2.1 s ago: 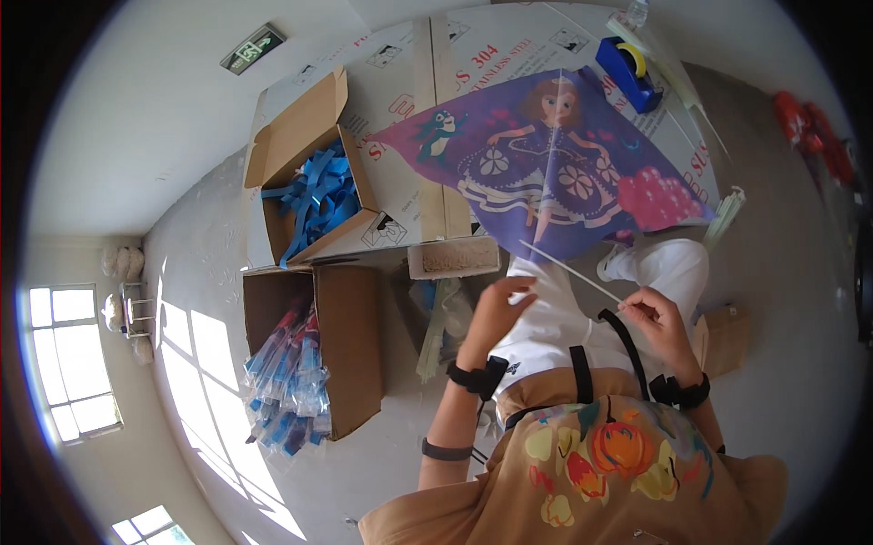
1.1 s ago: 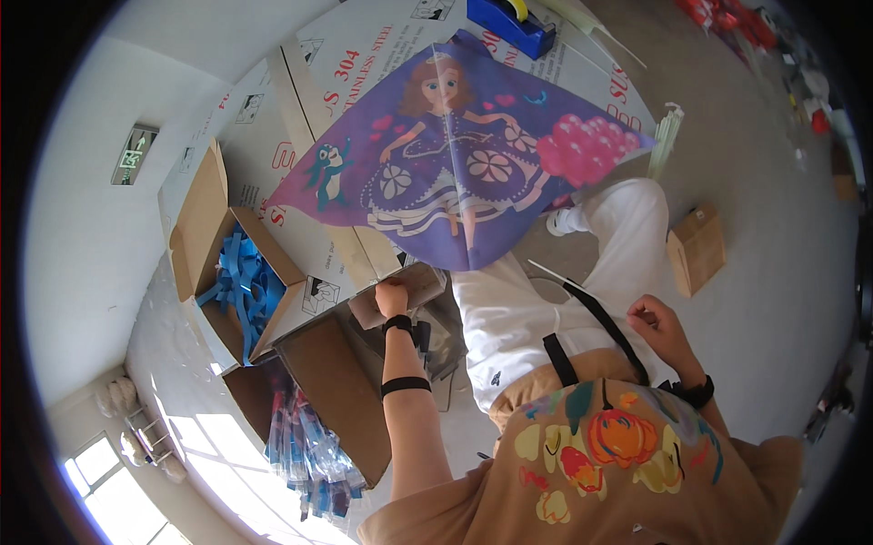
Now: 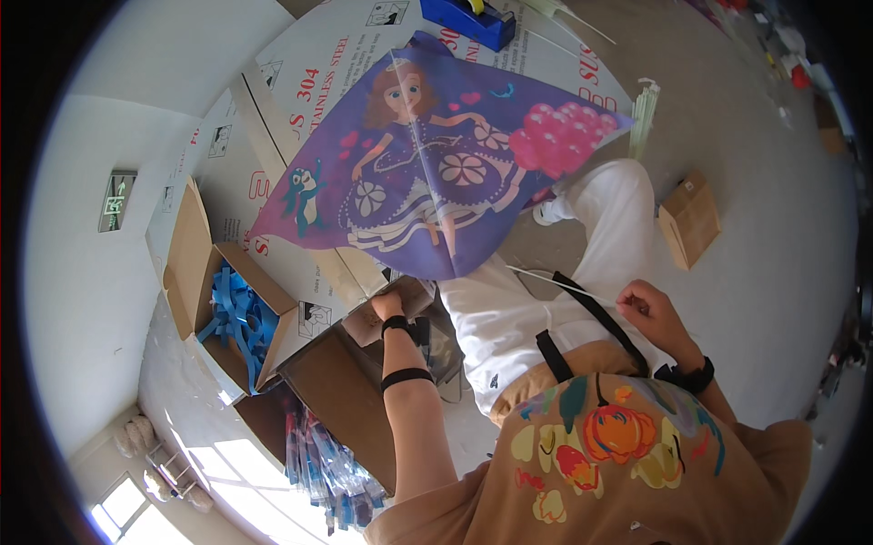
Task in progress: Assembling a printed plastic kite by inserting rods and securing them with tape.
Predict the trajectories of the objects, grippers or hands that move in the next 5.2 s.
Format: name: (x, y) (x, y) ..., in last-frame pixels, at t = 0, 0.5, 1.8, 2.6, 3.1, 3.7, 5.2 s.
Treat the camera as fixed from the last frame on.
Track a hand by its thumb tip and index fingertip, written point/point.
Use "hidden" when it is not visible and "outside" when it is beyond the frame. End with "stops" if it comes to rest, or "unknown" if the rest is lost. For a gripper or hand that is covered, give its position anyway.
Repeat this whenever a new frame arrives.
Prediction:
thin white kite rod: (595, 298) (584, 295) (602, 293) (605, 296) (605, 298) (621, 297) hidden
thin white kite rod: (595, 296) (584, 294) (604, 289) (607, 289) (608, 286) (621, 290) hidden
left hand: (392, 283)/(384, 285) (383, 294)/(385, 292) (525, 257)/(540, 247) (498, 261)/(517, 255) (506, 263)/(526, 259) (530, 277)/(526, 268) (508, 265)/(508, 260)
right hand: (622, 308)/(626, 307) (615, 304)/(618, 302) (634, 307)/(634, 303) (639, 307)/(637, 304) (639, 305)/(637, 302) (661, 302)/(664, 299) unknown

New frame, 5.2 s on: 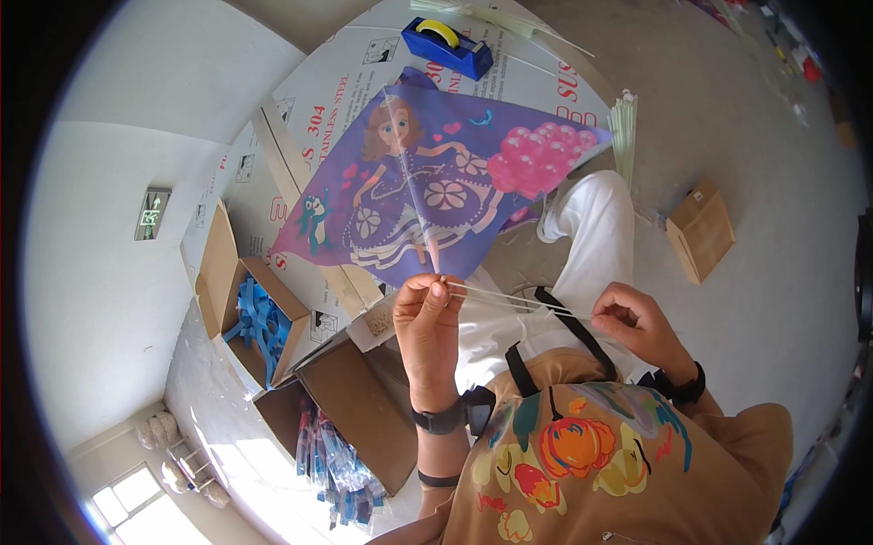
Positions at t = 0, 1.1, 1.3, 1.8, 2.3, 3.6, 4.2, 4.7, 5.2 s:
thin white kite rod: hidden (573, 310) (577, 306) (586, 299) (584, 301) (504, 86) (504, 102) (517, 109) (502, 126)
thin white kite rod: hidden (574, 307) (577, 302) (587, 298) (585, 295) (499, 100) (502, 106) stops
small plastic rod connector: (443, 281) (451, 285) (453, 288) (455, 287) (462, 294) hidden hidden (514, 110) (488, 124)
left hand: (433, 285)/(434, 281) (450, 292)/(443, 283) (452, 295)/(443, 284) (453, 295)/(446, 280) (459, 302)/(450, 282) (460, 178)/(434, 152) (416, 100)/(417, 97) (497, 122)/(492, 119) (449, 148)/(428, 127)

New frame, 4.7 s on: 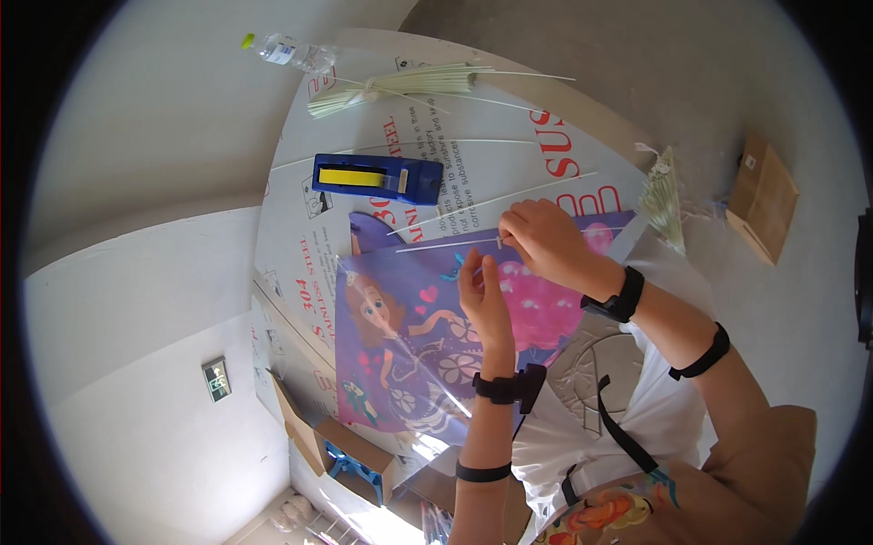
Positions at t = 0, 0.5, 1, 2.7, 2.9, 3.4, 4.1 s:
thin white kite rod: (502, 237) (497, 252) (487, 257) stops
small plastic rod connector: (499, 243) (479, 258) stops
left hand: (487, 260)/(480, 248) (449, 293)/(415, 281) (434, 284)/(414, 270) stops
right hand: (510, 244)/(511, 240) (492, 255)/(487, 248) (479, 262)/(473, 254) stops

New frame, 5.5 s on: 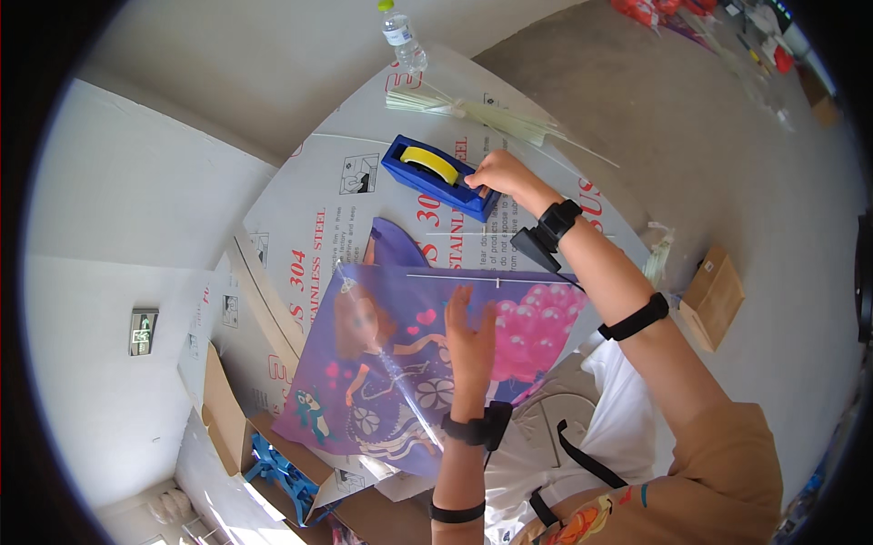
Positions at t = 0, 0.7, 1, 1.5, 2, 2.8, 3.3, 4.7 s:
long strip of clear tape: (469, 183) (500, 194) (583, 236) (581, 251) (578, 278) (504, 293) (501, 277) (499, 280)
left hand: (484, 302)/(459, 283) (474, 241)/(475, 223) (473, 219)/(484, 208) (480, 191)/(486, 196) (469, 224)/(468, 224) (374, 302)/(378, 296) (390, 271)/(387, 272) (390, 272)/(388, 275)
right hand: (466, 179)/(475, 185) (514, 197)/(521, 198) (666, 283)/(665, 285) (673, 314)/(674, 313) (676, 322)/(679, 321) (615, 302)/(614, 296) (601, 284)/(604, 283) (592, 283)/(605, 275)

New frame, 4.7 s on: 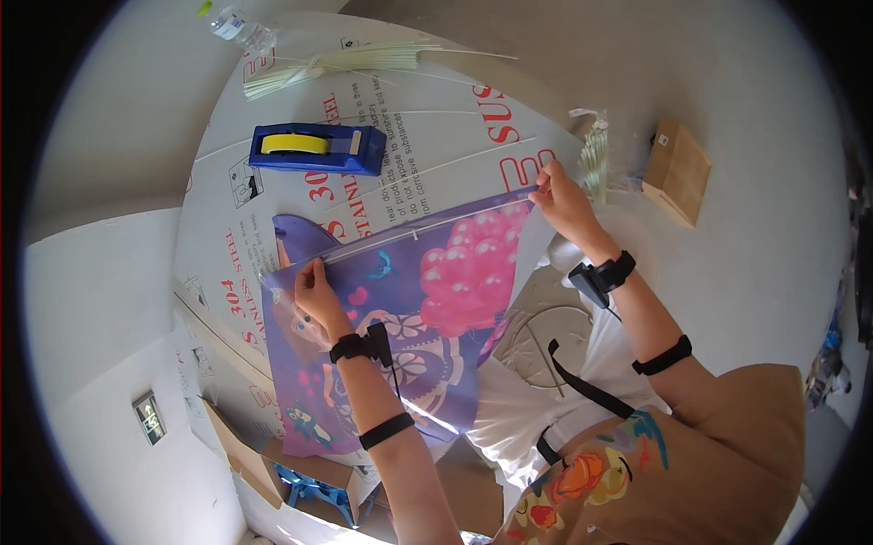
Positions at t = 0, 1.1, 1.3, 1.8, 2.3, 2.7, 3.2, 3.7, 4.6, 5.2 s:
left hand: (316, 260)/(317, 262) (322, 257)/(322, 260) (322, 257)/(321, 260) (322, 258)/(312, 259) (325, 258)/(313, 257) (326, 257)/(315, 258) (325, 257)/(315, 259) (323, 259)/(312, 262) (373, 259)/(346, 242) (478, 249)/(439, 213)
right hand: (532, 195)/(544, 182) (534, 192)/(543, 181) (535, 191)/(543, 181) (534, 194)/(551, 182) (487, 187)/(495, 178) (350, 238)/(351, 233) (432, 203)/(428, 200) (519, 188)/(515, 186) (481, 220)/(476, 218) (509, 199)/(511, 201)

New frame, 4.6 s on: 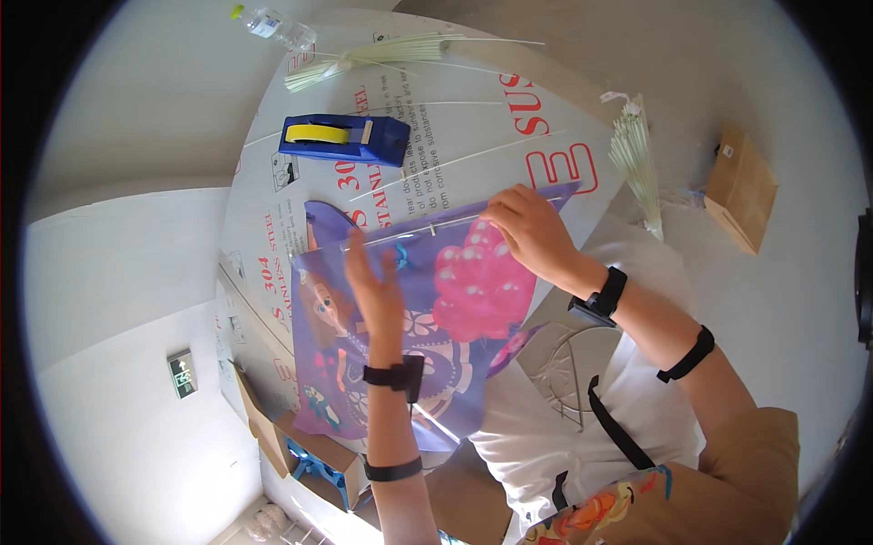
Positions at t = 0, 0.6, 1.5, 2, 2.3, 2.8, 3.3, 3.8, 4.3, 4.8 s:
short piece of clear tape: hidden hidden hidden hidden hidden hidden (349, 113) (379, 120) (419, 217) (428, 249)
left hand: (386, 255)/(360, 235) (498, 254)/(456, 211) (367, 262)/(333, 244) (424, 252)/(391, 233) (428, 250)/(394, 233) (437, 247)/(400, 231) (436, 249)/(399, 235) unknown
right hand: (498, 222)/(491, 218) (534, 200)/(534, 202) (534, 196)/(536, 203) (539, 196)/(540, 196) (564, 189)/(553, 188) (373, 109)/(379, 96) (347, 119)/(360, 106) (381, 122)/(403, 120) (434, 207)/(426, 207) (453, 243)/(439, 248)

